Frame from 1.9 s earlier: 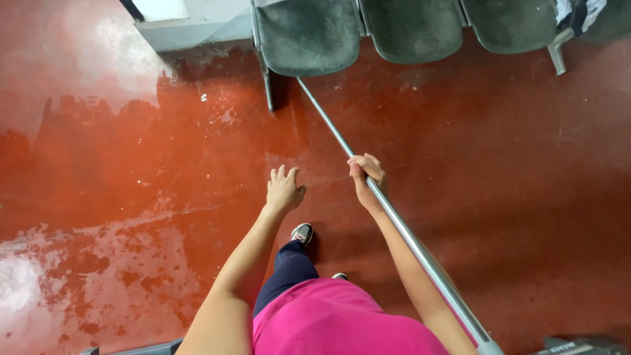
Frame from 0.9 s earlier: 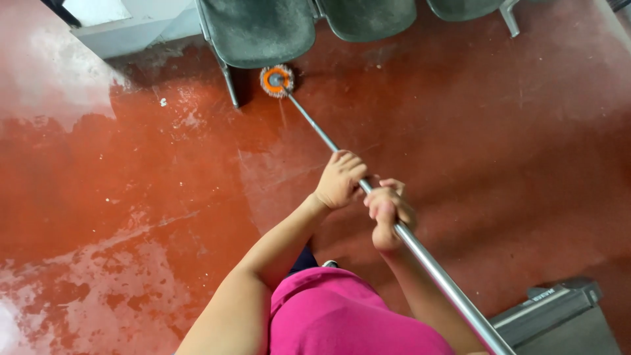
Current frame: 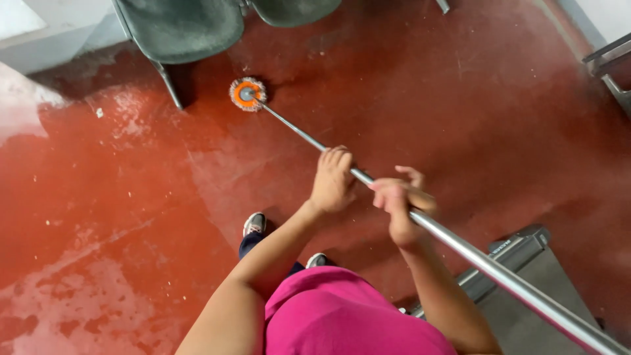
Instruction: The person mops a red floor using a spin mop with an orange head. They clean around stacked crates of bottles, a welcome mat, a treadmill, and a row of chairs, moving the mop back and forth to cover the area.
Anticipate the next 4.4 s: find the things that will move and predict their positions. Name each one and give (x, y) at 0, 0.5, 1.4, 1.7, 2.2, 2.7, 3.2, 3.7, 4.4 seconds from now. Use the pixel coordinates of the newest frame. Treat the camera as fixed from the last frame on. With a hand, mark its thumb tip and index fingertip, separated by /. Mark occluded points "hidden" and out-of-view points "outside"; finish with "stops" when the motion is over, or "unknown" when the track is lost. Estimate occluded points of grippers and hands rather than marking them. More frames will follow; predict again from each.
spin mop with orange head and metal handle: (317, 145) (329, 136) (318, 48) (367, 63) (426, 102) (374, 38) (392, 22) (485, 79) (431, 14)
left hand: (354, 179)/(352, 164) (368, 180)/(360, 170) (300, 106)/(292, 73) (380, 127)/(379, 90) (465, 146)/(445, 135) (348, 97)/(342, 72) (364, 78)/(361, 46) (515, 114)/(506, 115) (389, 88)/(383, 64)
right hand: (390, 183)/(380, 209) (414, 191)/(400, 214) (332, 68)/(327, 72) (429, 101)/(421, 122) (554, 135)/(526, 161) (395, 63)/(388, 65) (411, 41)/(404, 50) outside (460, 43)/(453, 49)

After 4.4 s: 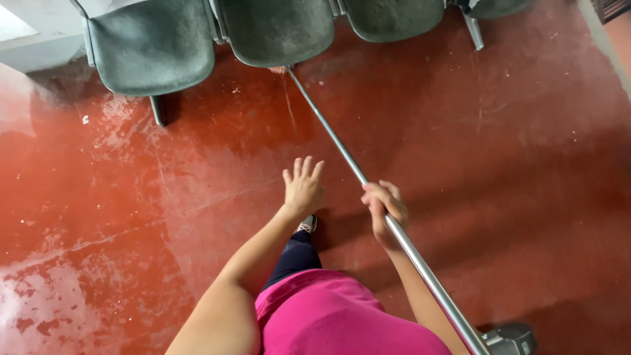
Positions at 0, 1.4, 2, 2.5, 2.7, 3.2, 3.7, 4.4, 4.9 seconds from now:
spin mop with orange head and metal handle: (344, 152) (451, 130) (442, 32) (542, 33) (591, 46) (570, 41) outside outside outside
left hand: (324, 191)/(322, 163) (450, 164)/(452, 154) (446, 71)/(441, 73) (534, 61)/(526, 67) (573, 67)/(567, 67) (552, 60)/(538, 64) outside (584, 17)/outside outside
right hand: (374, 196)/(365, 200) (586, 195)/(565, 212) (549, 63)/(540, 83) outside outside outside outside outside outside

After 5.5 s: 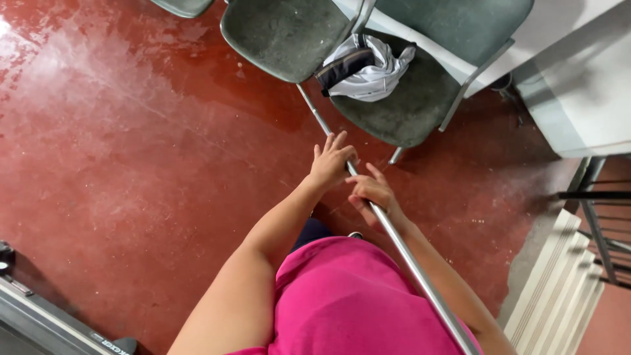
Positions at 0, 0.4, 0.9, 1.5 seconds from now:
spin mop with orange head and metal handle: (325, 128) (377, 166) (399, 189) (414, 199)
left hand: (354, 170)/(353, 160) (416, 216)/(416, 203) (418, 231)/(423, 218) (451, 228)/(439, 229)
right hand: (349, 193)/(360, 202) (438, 250)/(441, 270) (452, 279)/(452, 293) (505, 316)/(516, 336)

